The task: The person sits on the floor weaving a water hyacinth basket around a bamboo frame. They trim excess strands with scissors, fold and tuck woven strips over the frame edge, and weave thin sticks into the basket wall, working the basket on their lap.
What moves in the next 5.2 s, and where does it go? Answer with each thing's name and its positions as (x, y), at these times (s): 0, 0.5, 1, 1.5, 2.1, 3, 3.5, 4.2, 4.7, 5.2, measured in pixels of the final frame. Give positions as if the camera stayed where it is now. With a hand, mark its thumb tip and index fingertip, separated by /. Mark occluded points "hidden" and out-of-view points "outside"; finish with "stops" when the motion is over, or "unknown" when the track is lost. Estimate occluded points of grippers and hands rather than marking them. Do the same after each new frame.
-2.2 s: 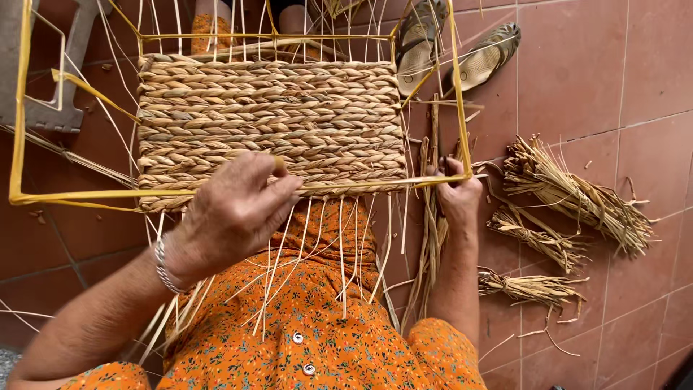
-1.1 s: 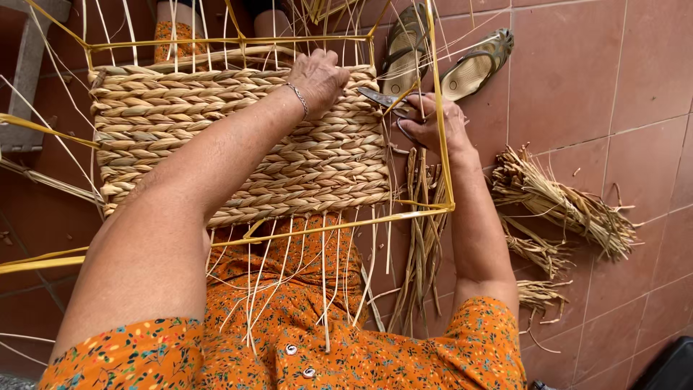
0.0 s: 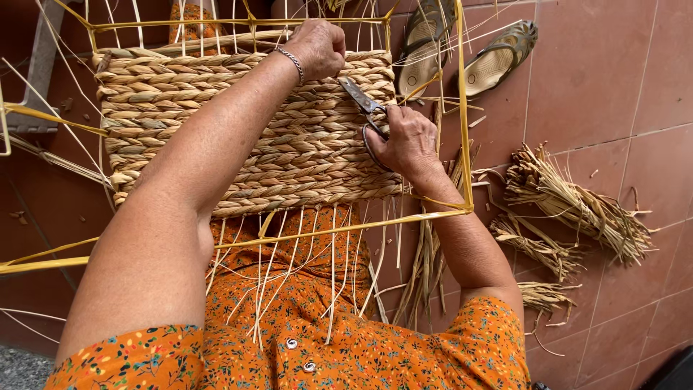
woven water hyacinth basket on yellow frame: (249, 130) (243, 133) (239, 128) (236, 122) (197, 101) outside outside outside (163, 75) (302, 12)
dark metal scissors: (368, 108) (354, 104) (345, 99) (381, 115) (468, 177) (456, 206) (367, 142) (228, 255) (349, 225) (435, 151)
left hand: (343, 61)/(347, 62) (338, 70)/(342, 69) (298, 29)/(289, 10) unknown
right hand: (366, 132)/(391, 120) (345, 122)/(374, 114) (340, 115)/(364, 113) (381, 135)/(393, 113) (462, 186)/(465, 182) (420, 203)/(441, 175) (349, 160)/(340, 133) (203, 279)/(186, 221) (330, 221)/(341, 201) (418, 153)/(418, 152)

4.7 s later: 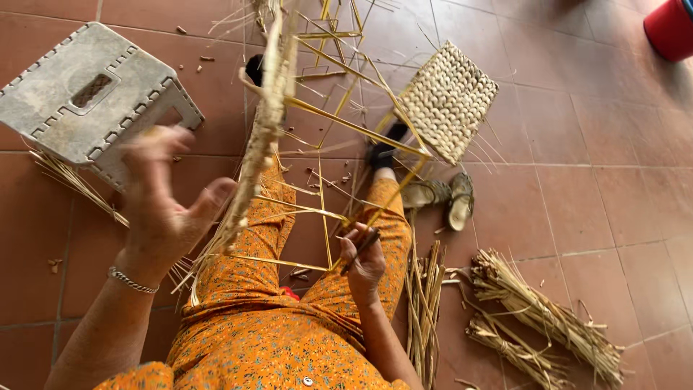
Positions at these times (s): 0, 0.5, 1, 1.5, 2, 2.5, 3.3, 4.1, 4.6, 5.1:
woven water hyacinth basket on yellow frame: (276, 125) (351, 113) (388, 132) (402, 150) (397, 151) (403, 165) (326, 144) (317, 184) (333, 192) (343, 191)
dark metal scissors: (362, 245) (418, 210) (432, 203) (503, 175) (511, 182) (542, 209) (453, 207) (416, 241) (441, 236) (453, 226)
left hand: (237, 184)/(192, 143) (346, 181)/(362, 147) (404, 201)/(412, 179) (306, 102)/(297, 108) (292, 101)/(300, 111) (271, 116)/(273, 113) (190, 113)/(216, 113) (224, 166)/(206, 169) (234, 196)/(214, 177) (241, 208)/(220, 177)
right hand: (348, 240)/(357, 225) (407, 210)/(407, 213) (425, 186)/(437, 192) (467, 185)/(483, 180) (483, 192)/(501, 183) (519, 217)/(535, 206) (444, 190)/(443, 190) (424, 216)/(417, 221) (442, 217)/(434, 220) (451, 216)/(444, 223)

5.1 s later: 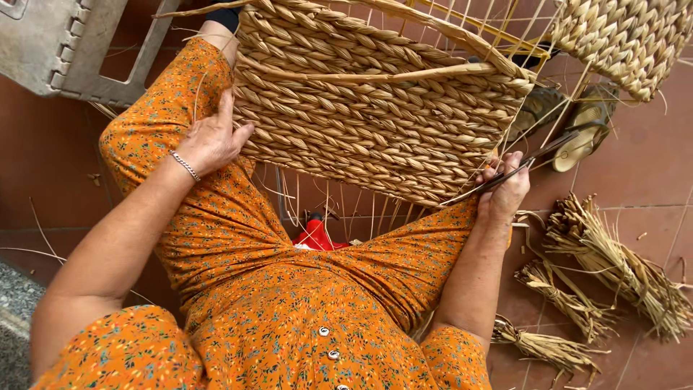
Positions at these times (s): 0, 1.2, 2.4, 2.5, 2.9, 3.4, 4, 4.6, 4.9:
woven water hyacinth basket on yellow frame: (374, 108) (381, 97) (375, 96) (372, 94) (376, 102) (365, 100) (351, 97) stops
dark metal scissors: (520, 165) (458, 105) (449, 86) (483, 89) (480, 101) (513, 130) (464, 144) (460, 146) (448, 137)
left hand: (247, 129)/(219, 86) (337, 16)/(335, 19) outside outside (323, 14)/(328, 13) unknown
right hand: (523, 152)/(510, 156) (452, 130)/(481, 108) (439, 108)/(470, 82) (464, 111)/(496, 89) (469, 123)/(502, 103) (488, 148)/(522, 135) (456, 166)/(492, 141) (456, 171)/(490, 144) (444, 164)/(478, 134)

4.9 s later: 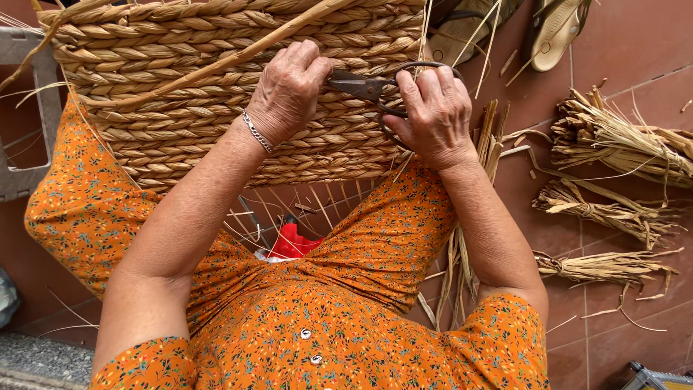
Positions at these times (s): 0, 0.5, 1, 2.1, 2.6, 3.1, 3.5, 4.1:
woven water hyacinth basket on yellow frame: (238, 92) (244, 90) (248, 90) (245, 92) (253, 90) (266, 96) stops
dark metal scissors: (374, 89) (369, 86) (402, 75) (371, 83) (389, 78) (352, 104) (333, 111) (305, 109)
left hand: (316, 73)/(325, 66) (287, 72)/(283, 72) (313, 72)/(309, 73) (312, 62)/(313, 67) (246, 70)/(244, 71) (255, 107)/(252, 106) (261, 103)/(263, 101) (255, 102)/(248, 100)
right hand: (386, 120)/(403, 73) (377, 115)/(392, 70) (403, 106)/(432, 65) (385, 114)/(399, 65) (384, 103)/(412, 66) (364, 134)/(379, 88) (349, 141)/(353, 93) (322, 138)/(319, 91)

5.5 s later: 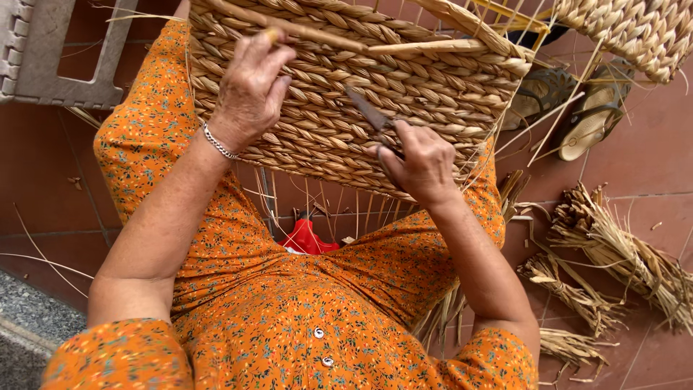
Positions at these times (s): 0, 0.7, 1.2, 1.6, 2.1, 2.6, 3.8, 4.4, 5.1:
woven water hyacinth basket on yellow frame: (352, 103) (347, 100) (347, 111) (342, 122) (340, 129) (340, 129) (302, 73) (284, 67) (284, 62)
dark metal scissors: (379, 124) (408, 127) (434, 141) (485, 169) (473, 184) (286, 100) hidden hidden hidden
left hand: (287, 75)/(289, 56) (220, 51)/(222, 46) (271, 145)/(262, 141) (262, 146)/(256, 141) (361, 203)/(364, 192) (272, 102)/(285, 108) unknown
right hand: (376, 147)/(400, 126) (407, 151)/(426, 131) (431, 159)/(448, 144) (469, 181)/(488, 166) (456, 205)/(485, 190) (365, 171)/(375, 152) outside outside outside

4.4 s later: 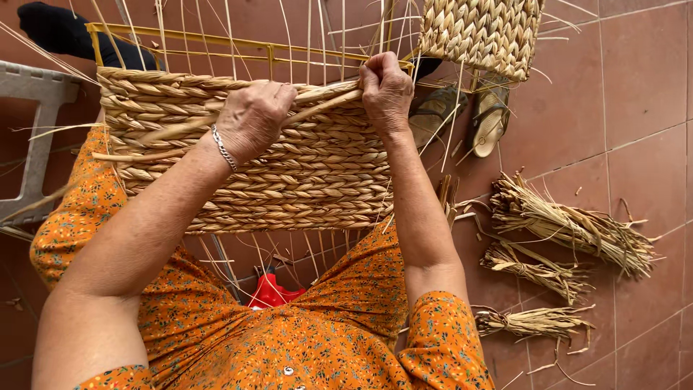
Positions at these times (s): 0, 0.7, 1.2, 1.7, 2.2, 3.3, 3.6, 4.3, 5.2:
woven water hyacinth basket on yellow frame: (251, 152) (252, 149) (252, 143) (246, 143) (246, 145) (253, 140) stops
left hand: (292, 98)/(285, 98) (280, 70)/(274, 73) (341, 58)/(339, 60) (330, 81)/(330, 79) (284, 82)/(276, 81) (327, 55)/(320, 59) (302, 43)/(313, 62) (273, 76)/(270, 75) (305, 51)/(300, 47)
right hand: (364, 62)/(368, 64) (352, 80)/(346, 71) (355, 66)/(351, 66) (337, 72)/(337, 71) (337, 59)/(342, 53) (337, 65)/(336, 67) (331, 63)/(328, 64) (324, 56)/(327, 62) (320, 59)/(317, 57)

